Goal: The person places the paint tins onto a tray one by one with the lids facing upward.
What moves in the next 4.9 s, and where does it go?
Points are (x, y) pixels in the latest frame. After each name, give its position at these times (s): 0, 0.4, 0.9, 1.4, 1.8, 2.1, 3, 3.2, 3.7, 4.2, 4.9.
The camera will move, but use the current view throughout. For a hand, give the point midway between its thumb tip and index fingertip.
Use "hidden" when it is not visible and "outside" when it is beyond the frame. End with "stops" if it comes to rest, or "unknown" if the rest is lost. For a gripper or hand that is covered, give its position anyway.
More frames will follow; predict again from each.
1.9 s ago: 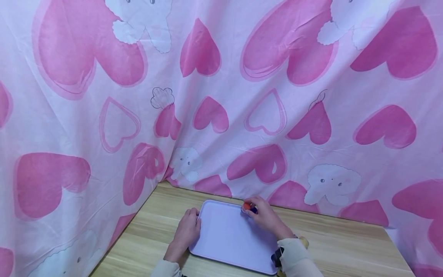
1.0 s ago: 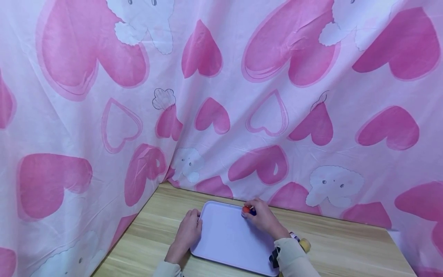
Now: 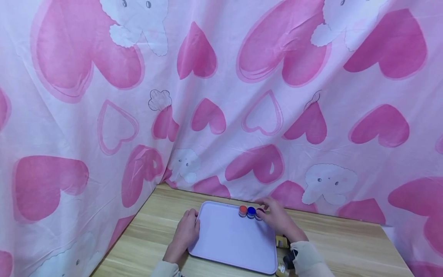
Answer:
paint tin with dark indigo lid: hidden hidden (288, 235) (288, 235) (288, 235) (288, 235) (288, 234) (288, 234) (290, 231) (287, 227) (279, 224)
right hand: (257, 209) (267, 211) (279, 218) (286, 226) (289, 231) (291, 236) (292, 237) (291, 238) (293, 235) (289, 228) (278, 223)

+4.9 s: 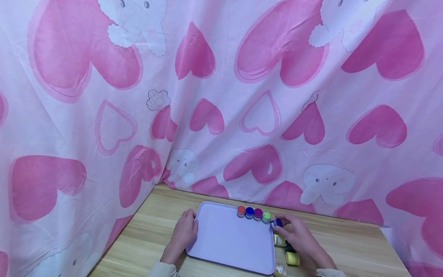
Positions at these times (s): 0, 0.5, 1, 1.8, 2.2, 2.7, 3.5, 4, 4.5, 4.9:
paint tin with dark indigo lid: (277, 224) (271, 225) (268, 226) stops
right hand: (276, 223) (270, 226) (268, 228) (267, 227) (268, 226) (268, 226) (273, 227) (279, 232) (281, 237) (281, 241)

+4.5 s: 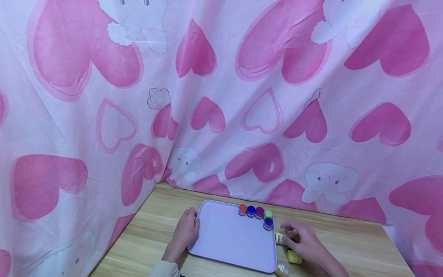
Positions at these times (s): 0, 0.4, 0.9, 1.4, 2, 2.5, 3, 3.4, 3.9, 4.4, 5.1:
paint tin with yellow lid: (281, 239) (281, 239) (281, 239) (281, 238) (279, 236) (278, 232) (278, 227) (274, 223) (268, 219) (263, 219) (260, 220)
right hand: (283, 236) (283, 239) (282, 242) (282, 241) (281, 238) (280, 233) (279, 228) (276, 223) (269, 220) (262, 220) (258, 222)

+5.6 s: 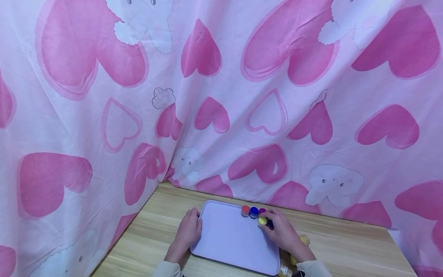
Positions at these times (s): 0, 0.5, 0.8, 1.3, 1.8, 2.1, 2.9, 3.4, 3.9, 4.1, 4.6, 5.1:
paint tin with ochre lid: (305, 240) (305, 240) (305, 240) (305, 240) (305, 240) (305, 240) (301, 238) (300, 237) (298, 234) (298, 233) (294, 230) (289, 227)
right hand: (261, 224) (262, 224) (265, 223) (281, 220) (296, 227) (304, 233) (302, 240) (302, 239) (300, 237) (298, 234) (294, 229) (288, 225)

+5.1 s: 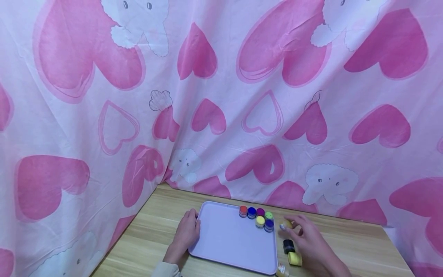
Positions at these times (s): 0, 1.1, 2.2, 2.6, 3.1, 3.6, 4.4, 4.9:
paint tin with ochre lid: (285, 225) (266, 219) (256, 217) (253, 217) stops
right hand: (285, 225) (266, 219) (254, 218) (250, 219) (249, 222) (250, 222) (258, 221) (271, 227)

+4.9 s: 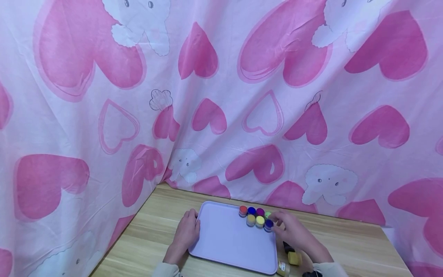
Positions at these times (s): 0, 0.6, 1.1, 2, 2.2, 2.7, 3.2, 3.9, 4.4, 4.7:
paint tin with black lid: (288, 246) (288, 246) (288, 245) (288, 244) (289, 243) (289, 242) (287, 240) (281, 233) (272, 228) (268, 225)
right hand: (271, 227) (281, 239) (281, 247) (285, 248) (286, 248) (287, 246) (285, 245) (279, 238) (270, 232) (265, 229)

